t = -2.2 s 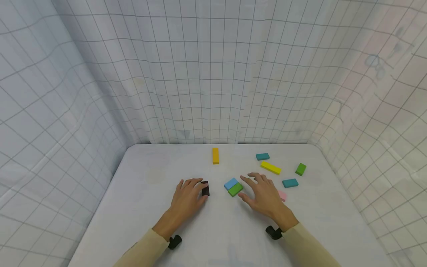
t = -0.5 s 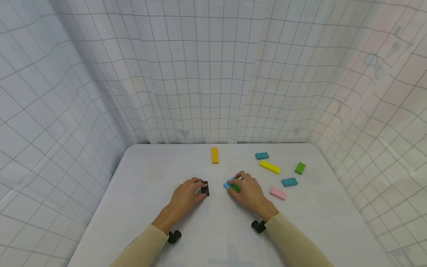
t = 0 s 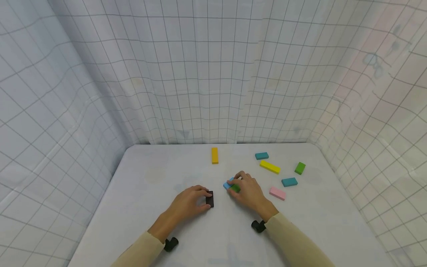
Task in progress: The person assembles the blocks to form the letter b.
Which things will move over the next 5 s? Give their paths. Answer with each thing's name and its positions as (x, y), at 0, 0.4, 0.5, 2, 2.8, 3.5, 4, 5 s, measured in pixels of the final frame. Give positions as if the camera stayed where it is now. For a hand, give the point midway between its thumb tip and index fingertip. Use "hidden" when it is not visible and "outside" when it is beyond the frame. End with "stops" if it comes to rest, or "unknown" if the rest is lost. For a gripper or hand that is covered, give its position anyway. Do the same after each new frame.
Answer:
black block: (209, 199) (217, 209) (218, 211) stops
light blue block: (230, 183) (229, 183) (228, 184) (230, 183) (229, 183) (226, 184) (222, 192) (220, 196)
left hand: (203, 201) (210, 211) (211, 213) (212, 218) stops
right hand: (221, 186) (221, 186) (221, 186) (221, 185) (221, 184) (216, 185) (214, 193) (211, 197)

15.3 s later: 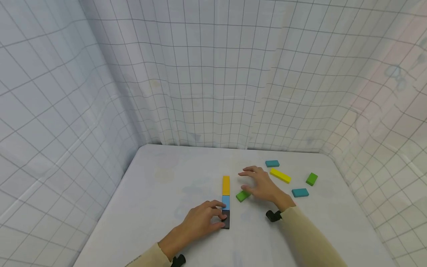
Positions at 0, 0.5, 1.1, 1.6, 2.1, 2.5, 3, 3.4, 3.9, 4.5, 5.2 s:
long yellow block: (280, 176) (280, 176) (280, 176) (279, 174) (279, 175) (278, 175) (278, 176) (278, 176) (276, 175) (268, 171) (257, 166)
right hand: (234, 181) (248, 177) (265, 173) (271, 174) (270, 175) (269, 176) (268, 175) (266, 176) (265, 176) (258, 172) (247, 167)

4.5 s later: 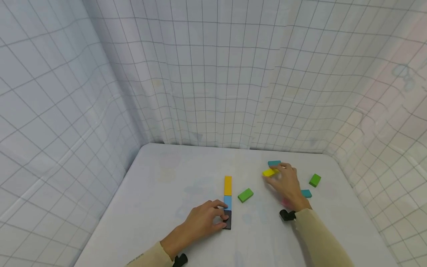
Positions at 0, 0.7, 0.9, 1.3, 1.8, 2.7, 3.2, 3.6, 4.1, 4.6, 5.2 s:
long yellow block: (271, 172) (260, 167) (255, 165) (249, 164) (240, 163) (230, 165) (229, 166) stops
right hand: (261, 173) (250, 168) (245, 167) (239, 166) (230, 166) (222, 169) stops

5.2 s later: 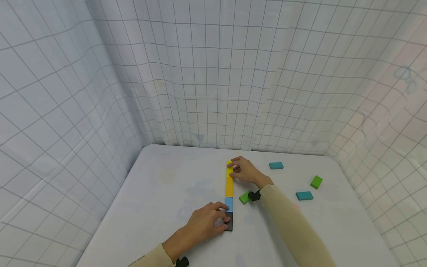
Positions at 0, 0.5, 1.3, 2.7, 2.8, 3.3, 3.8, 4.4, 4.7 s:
green block: (246, 197) (246, 197) (246, 197) (246, 197) (246, 197) (248, 197) (248, 196) (246, 189) (244, 187)
right hand: (222, 171) (222, 172) (226, 173) (237, 195) (237, 196) (238, 198) (238, 198) (235, 191) (234, 188)

